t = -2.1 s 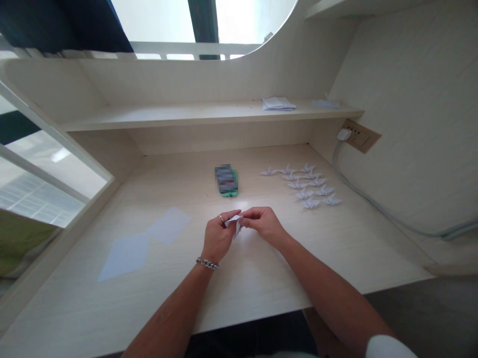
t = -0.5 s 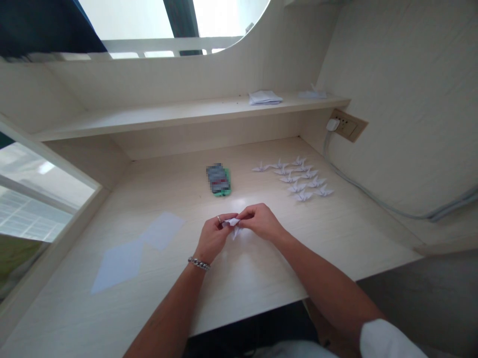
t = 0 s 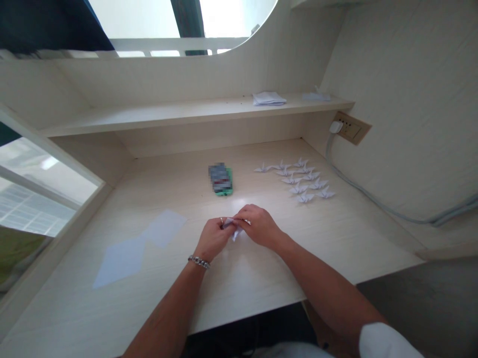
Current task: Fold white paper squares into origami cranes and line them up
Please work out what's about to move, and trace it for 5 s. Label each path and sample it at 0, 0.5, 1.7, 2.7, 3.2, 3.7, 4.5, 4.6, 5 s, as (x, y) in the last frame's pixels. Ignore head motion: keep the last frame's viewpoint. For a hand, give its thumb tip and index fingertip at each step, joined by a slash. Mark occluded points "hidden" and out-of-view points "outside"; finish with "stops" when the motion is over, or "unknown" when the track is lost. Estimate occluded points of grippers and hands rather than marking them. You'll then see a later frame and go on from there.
partly folded white origami paper: (232, 225) (234, 225) (233, 219) (236, 221) (239, 218) (236, 223) (239, 232) stops
left hand: (237, 225)/(237, 233) (236, 223)/(239, 225) (234, 219)/(234, 213) (234, 217)/(235, 213) (236, 218)/(237, 216) (236, 220)/(231, 221) (242, 228)/(239, 231) stops
right hand: (235, 221)/(231, 221) (236, 213)/(234, 213) (236, 216)/(236, 210) (235, 217)/(236, 217) (236, 217)/(240, 219) (233, 216)/(230, 215) (239, 213)/(239, 210) (237, 220)/(237, 211) (244, 205)/(246, 202)

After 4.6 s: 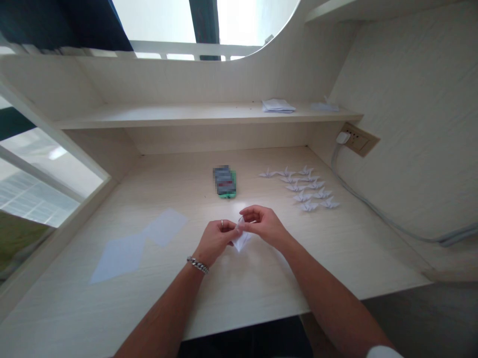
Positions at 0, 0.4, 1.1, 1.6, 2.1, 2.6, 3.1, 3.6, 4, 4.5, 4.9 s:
partly folded white origami paper: (241, 238) (242, 240) (237, 226) (240, 227) (240, 220) (237, 216) (236, 217) (235, 219) (236, 217) (236, 219) (235, 228)
left hand: (244, 231)/(242, 235) (246, 235)/(242, 238) (239, 222)/(238, 223) (239, 226)/(237, 218) (233, 220)/(230, 212) (230, 216)/(226, 208) (236, 219)/(233, 212) (230, 216)/(231, 212) (231, 215)/(231, 210) (232, 216)/(229, 214) (242, 227)/(241, 219)
right hand: (240, 224)/(240, 215) (249, 209)/(251, 206) (238, 224)/(237, 220) (240, 223)/(242, 219) (238, 227)/(238, 219) (242, 217)/(238, 213) (240, 221)/(232, 214) (242, 221)/(232, 214) (244, 212)/(242, 210) (243, 215)/(241, 210) (240, 218)/(240, 219)

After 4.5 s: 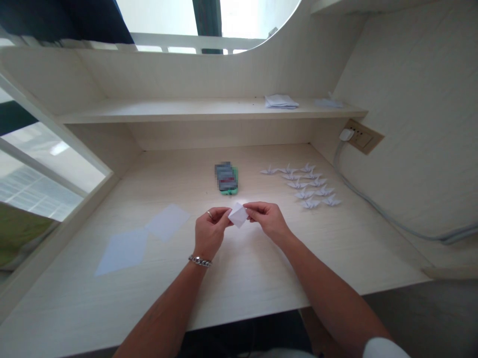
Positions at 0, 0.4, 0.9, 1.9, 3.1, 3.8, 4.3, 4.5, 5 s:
partly folded white origami paper: (238, 215) (236, 224) (234, 219) (235, 217) (236, 218) (231, 215) (228, 214) (227, 213) (236, 219)
left hand: (233, 212)/(231, 210) (244, 223)/(243, 215) (237, 217)/(237, 215) (239, 217)/(240, 209) (240, 214)/(242, 210) (235, 209)/(233, 203) (229, 206)/(228, 204) (229, 206)/(230, 205) (239, 219)/(237, 210)
right hand: (245, 211)/(242, 206) (242, 214)/(241, 215) (238, 221)/(236, 212) (242, 215)/(237, 211) (239, 216)/(237, 214) (232, 216)/(238, 217) (228, 228)/(236, 221) (234, 219)/(239, 215) (242, 217)/(239, 211)

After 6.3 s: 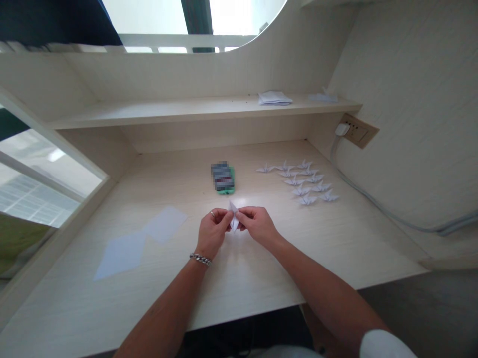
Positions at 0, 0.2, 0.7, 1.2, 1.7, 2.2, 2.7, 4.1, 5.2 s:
partly folded white origami paper: (234, 216) (234, 215) (234, 218) (238, 226) (238, 227) (239, 217) stops
left hand: (234, 213)/(231, 216) (233, 214)/(232, 215) (235, 216)/(234, 216) (242, 223)/(239, 226) (243, 224)/(240, 228) (237, 219)/(233, 210) (240, 220)/(234, 212) (233, 218)/(232, 214) (235, 217)/(236, 220)

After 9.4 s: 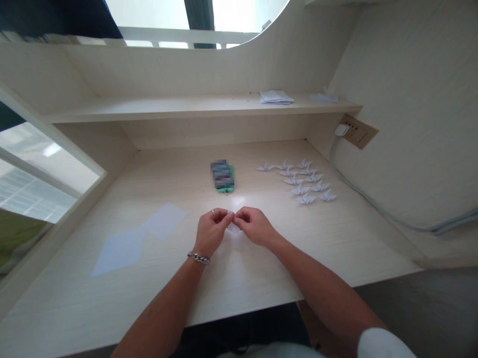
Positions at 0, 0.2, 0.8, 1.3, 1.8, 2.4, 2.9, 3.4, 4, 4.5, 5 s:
partly folded white origami paper: (232, 224) (229, 225) (232, 214) (232, 216) (233, 216) (232, 215) (233, 216) (238, 213) (236, 216) (233, 212) (241, 208)
left hand: (235, 215)/(233, 217) (232, 214)/(229, 217) (228, 210)/(228, 204) (226, 209)/(227, 208) (227, 208)/(227, 208) (231, 212)/(226, 207) (237, 216)/(229, 204) (232, 213)/(230, 206) (230, 212)/(231, 207) (231, 212)/(226, 210) (237, 214)/(230, 209)
right hand: (232, 219)/(236, 224) (229, 223)/(233, 229) (233, 215)/(230, 206) (233, 217)/(230, 209) (234, 216)/(232, 209) (234, 218)/(238, 212) (235, 212)/(237, 218) (236, 210)/(237, 219) (237, 213)/(238, 221) (233, 213)/(236, 210) (239, 204)/(236, 210)

